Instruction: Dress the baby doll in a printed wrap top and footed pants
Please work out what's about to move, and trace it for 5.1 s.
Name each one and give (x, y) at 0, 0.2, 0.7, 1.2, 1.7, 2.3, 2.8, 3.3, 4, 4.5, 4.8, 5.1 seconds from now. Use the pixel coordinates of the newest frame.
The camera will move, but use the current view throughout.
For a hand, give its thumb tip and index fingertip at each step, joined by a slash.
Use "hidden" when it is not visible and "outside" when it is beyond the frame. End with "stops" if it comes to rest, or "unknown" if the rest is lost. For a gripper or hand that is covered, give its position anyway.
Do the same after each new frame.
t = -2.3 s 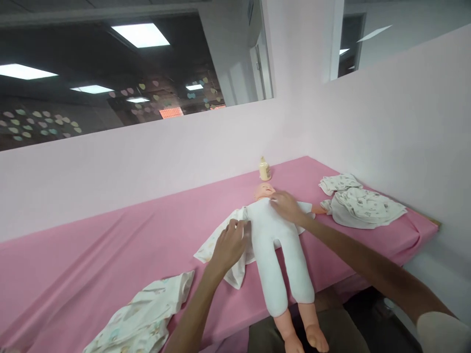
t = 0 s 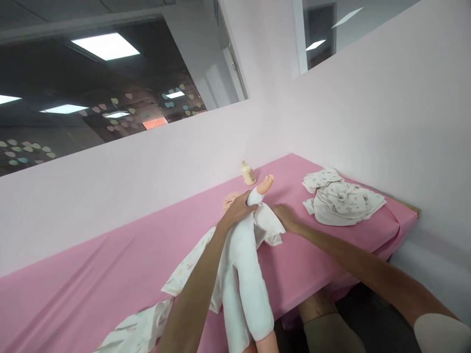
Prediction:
baby doll: (242, 243) (243, 244) (249, 242) (253, 244) (256, 246) (256, 246) (247, 259) stops
white printed wrap top: (266, 224) (273, 222) (273, 231) (279, 226) (284, 224) (280, 223) (267, 224) (268, 227) (248, 241) (248, 233) (249, 236) (250, 236)
left hand: (256, 206)/(257, 200) (258, 208)/(257, 205) (266, 211)/(265, 206) (286, 198)/(283, 196) (282, 206)/(276, 209) (272, 216)/(271, 210) (232, 237)/(228, 239) (221, 247)/(217, 257) (235, 222)/(230, 231) (232, 211)/(235, 214) (237, 212)/(241, 214) (236, 216)/(239, 214)
right hand: (270, 219)/(270, 218) (297, 193)/(293, 194) (268, 214)/(268, 209) (275, 201)/(274, 202) (286, 197)/(284, 196) (286, 210)/(284, 205) (271, 243)/(264, 236) (270, 229)/(265, 229) (257, 211)/(259, 215) (242, 204)/(245, 208) (244, 209)/(242, 212) (247, 205)/(246, 207)

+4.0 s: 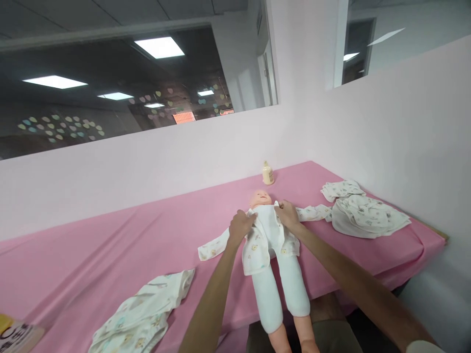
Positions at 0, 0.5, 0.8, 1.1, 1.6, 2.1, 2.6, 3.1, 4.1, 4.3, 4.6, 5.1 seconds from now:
left hand: (256, 213)/(249, 221) (254, 203)/(256, 206) (258, 205)/(260, 208) (257, 208)/(259, 208) (261, 207)/(263, 211) (260, 209)/(264, 211) (261, 206)/(258, 205) (262, 215)/(259, 210) (260, 217)/(263, 217) (259, 215)/(262, 213) (261, 218)/(264, 215) (263, 220)/(267, 219)
right hand: (276, 207)/(278, 211) (264, 198)/(266, 203) (265, 203)/(263, 206) (268, 200)/(266, 202) (268, 202)/(265, 203) (265, 206)/(261, 209) (266, 211)/(259, 204) (269, 214)/(266, 209) (275, 211)/(272, 214) (275, 211)/(273, 218) (271, 211)/(270, 219) (268, 215)/(262, 219)

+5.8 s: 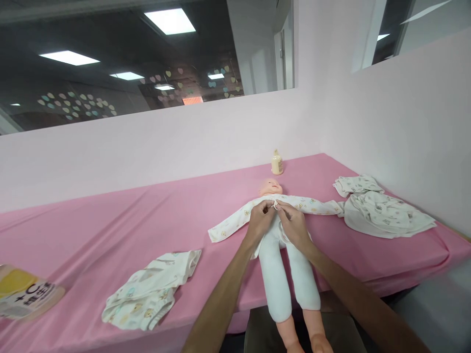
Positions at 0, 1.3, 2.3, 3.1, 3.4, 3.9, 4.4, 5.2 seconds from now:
white printed wrap top: (277, 220) (275, 210) (276, 214) stops
left hand: (274, 207)/(279, 206) (266, 217)/(267, 221) (280, 227)/(283, 228) (281, 229)/(286, 228) (279, 225)/(289, 227) (274, 231)/(280, 228) (276, 227)/(280, 229) (277, 229)/(281, 222)
right hand: (279, 208)/(271, 204) (284, 219)/(281, 219) (288, 225)/(282, 224) (286, 229)/(279, 226) (285, 230)/(278, 224) (285, 236)/(285, 224) (289, 227)/(285, 233) (288, 224)/(284, 228)

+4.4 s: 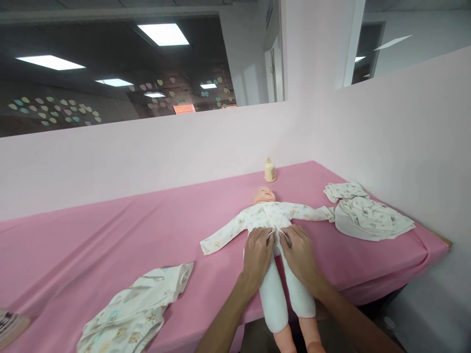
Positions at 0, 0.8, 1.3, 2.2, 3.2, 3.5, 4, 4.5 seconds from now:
white printed wrap top: (272, 222) (271, 221) (271, 222) (271, 221) (273, 224) (274, 227) (273, 231) (273, 231)
white printed footed pants: (135, 309) (135, 309) (135, 309) (135, 309) (135, 309) (135, 309) (135, 309) (147, 311)
left hand: (271, 234)/(275, 237) (272, 236)/(276, 230) (272, 236)/(278, 235) (270, 229)/(274, 238) (274, 260)/(278, 262) (256, 263)/(259, 254) (226, 284)/(231, 273) (150, 312)/(152, 310)
right hand: (283, 233)/(280, 240) (283, 230)/(279, 235) (281, 236)/(274, 234) (282, 241)/(274, 232) (286, 262)/(280, 266) (298, 263)/(292, 257) (306, 265)/(300, 258) (306, 270)/(301, 269)

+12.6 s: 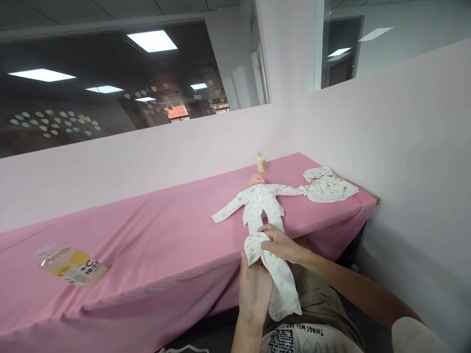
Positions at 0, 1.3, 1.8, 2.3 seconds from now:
white printed footed pants: (274, 270) (261, 263) (260, 264) (263, 249)
left hand: (248, 250)/(258, 234) (262, 250)/(265, 241) unknown
right hand: (262, 247)/(261, 249) (270, 264)/(264, 254) (270, 258)/(263, 260) (263, 229)/(258, 228)

